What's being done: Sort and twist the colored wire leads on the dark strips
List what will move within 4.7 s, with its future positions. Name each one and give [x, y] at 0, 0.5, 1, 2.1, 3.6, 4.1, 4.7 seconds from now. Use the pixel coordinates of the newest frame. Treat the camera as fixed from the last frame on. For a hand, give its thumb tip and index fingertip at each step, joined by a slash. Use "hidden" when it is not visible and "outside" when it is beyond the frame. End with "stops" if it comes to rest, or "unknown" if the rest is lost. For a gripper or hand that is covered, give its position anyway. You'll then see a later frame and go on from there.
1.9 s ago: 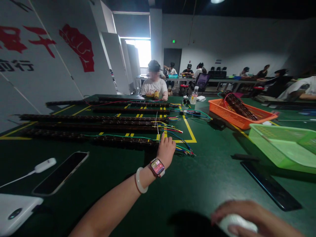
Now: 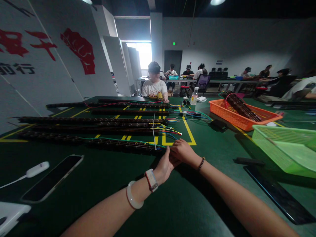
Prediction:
right hand: [170, 151]/[173, 153] [168, 159]/[166, 154] [176, 148]/[180, 149] [186, 129]/[189, 129] [179, 144]/[179, 144] [176, 146]/[178, 147] [178, 150]/[179, 152]

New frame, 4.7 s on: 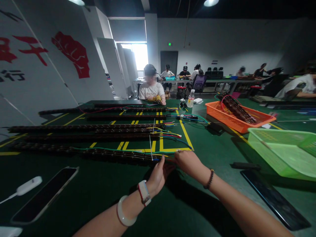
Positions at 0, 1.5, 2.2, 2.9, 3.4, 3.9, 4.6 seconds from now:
dark strip bundle with green wire and white tie: [91, 153] [91, 147] [92, 147] [90, 148] [91, 147] [85, 144] [79, 125]
left hand: [165, 156]/[171, 156] [165, 155]/[172, 158] [165, 156]/[170, 163] [172, 160]/[179, 177] [174, 163]/[178, 180] [181, 176]/[177, 197] [103, 143]/[103, 140]
right hand: [175, 158]/[177, 160] [182, 159]/[184, 159] [178, 159]/[185, 162] [177, 163]/[182, 165] [176, 153]/[181, 158] [153, 164]/[157, 152] [156, 146]/[157, 137]

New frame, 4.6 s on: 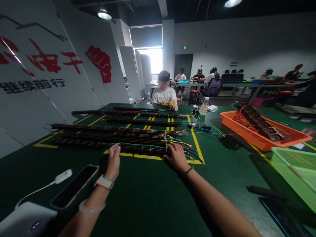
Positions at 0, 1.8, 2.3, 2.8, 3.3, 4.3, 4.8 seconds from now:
dark strip bundle with green wire and white tie: [111, 147] [115, 141] [115, 138] [119, 139] stops
long dark strip bundle with short colored leads: [110, 131] [119, 127] [119, 120] [116, 123] [112, 133] [101, 151] [100, 152]
left hand: [121, 148]/[120, 144] [120, 140]/[113, 138] [118, 136]/[114, 136] unknown
right hand: [166, 155]/[168, 145] [170, 133]/[175, 132] [166, 114]/[173, 112] [151, 120]/[163, 115] [149, 140]/[160, 138] [158, 164]/[166, 162] [164, 171]/[167, 168]

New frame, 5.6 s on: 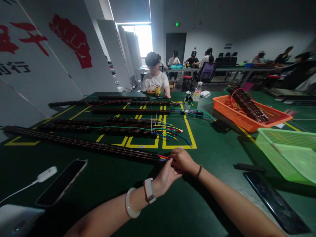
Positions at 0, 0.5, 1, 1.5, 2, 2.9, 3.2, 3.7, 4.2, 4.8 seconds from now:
left hand: [173, 159]/[181, 160] [168, 160]/[171, 158] [169, 156]/[174, 158] [169, 157]/[174, 156] [169, 157]/[175, 160] [169, 156]/[175, 160] [170, 156]/[176, 162] [169, 157]/[175, 162] [175, 159]/[180, 169] [179, 163]/[181, 172]
right hand: [170, 159]/[168, 159] [170, 164]/[167, 162] [174, 163]/[172, 154] [172, 160]/[175, 161] [172, 156]/[177, 160] [177, 161]/[182, 163] [177, 156]/[182, 159] [176, 166]/[183, 165] [176, 160]/[181, 162] [175, 161]/[174, 152]

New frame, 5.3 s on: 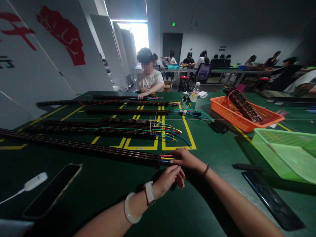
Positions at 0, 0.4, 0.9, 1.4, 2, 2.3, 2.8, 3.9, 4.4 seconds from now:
left hand: [181, 166]/[184, 176] [175, 159]/[186, 170] [170, 163]/[172, 163] [170, 159]/[174, 159] [170, 158]/[177, 161] [168, 157]/[179, 161] stops
right hand: [171, 162]/[170, 155] [172, 160]/[172, 162] [172, 164]/[172, 165] [175, 168]/[170, 160] [178, 165]/[177, 163] [174, 158]/[180, 160] [170, 146]/[175, 151] [176, 153]/[180, 158] [178, 161]/[185, 167]

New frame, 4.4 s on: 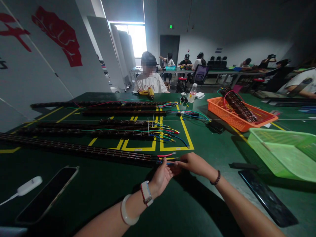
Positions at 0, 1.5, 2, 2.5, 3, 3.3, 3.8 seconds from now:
left hand: [165, 157]/[177, 164] [178, 166]/[184, 175] [170, 159]/[181, 170] [169, 160]/[174, 159] [168, 159]/[173, 160] [168, 157]/[175, 161] [168, 157]/[177, 162]
right hand: [175, 162]/[183, 168] [167, 163]/[171, 162] [170, 161]/[171, 161] [169, 161]/[169, 160] [171, 166]/[166, 163] [173, 167]/[169, 157] [175, 163]/[173, 162]

